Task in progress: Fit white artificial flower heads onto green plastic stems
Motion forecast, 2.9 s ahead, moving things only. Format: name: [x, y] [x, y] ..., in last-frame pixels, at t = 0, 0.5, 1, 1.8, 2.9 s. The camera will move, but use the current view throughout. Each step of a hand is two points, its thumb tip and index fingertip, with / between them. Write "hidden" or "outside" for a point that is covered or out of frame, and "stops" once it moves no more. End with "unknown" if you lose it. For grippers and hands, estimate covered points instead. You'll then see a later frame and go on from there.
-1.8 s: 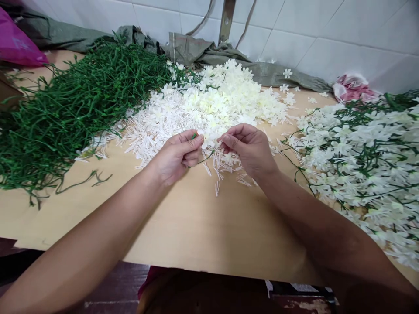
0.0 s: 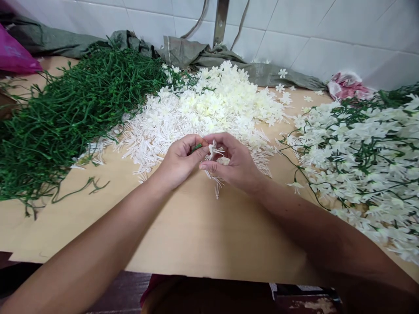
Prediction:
green plastic stem: [198, 147] [199, 148] [208, 150] [208, 154] [208, 156]
left hand: [211, 149]/[206, 151] [210, 149]/[207, 152] [214, 149]/[213, 162] [216, 151]/[209, 170] [215, 147]/[209, 165]
right hand: [198, 168]/[207, 142] [208, 149]/[215, 150] [212, 145]/[225, 153] [211, 148]/[225, 156] [209, 153]/[224, 156]

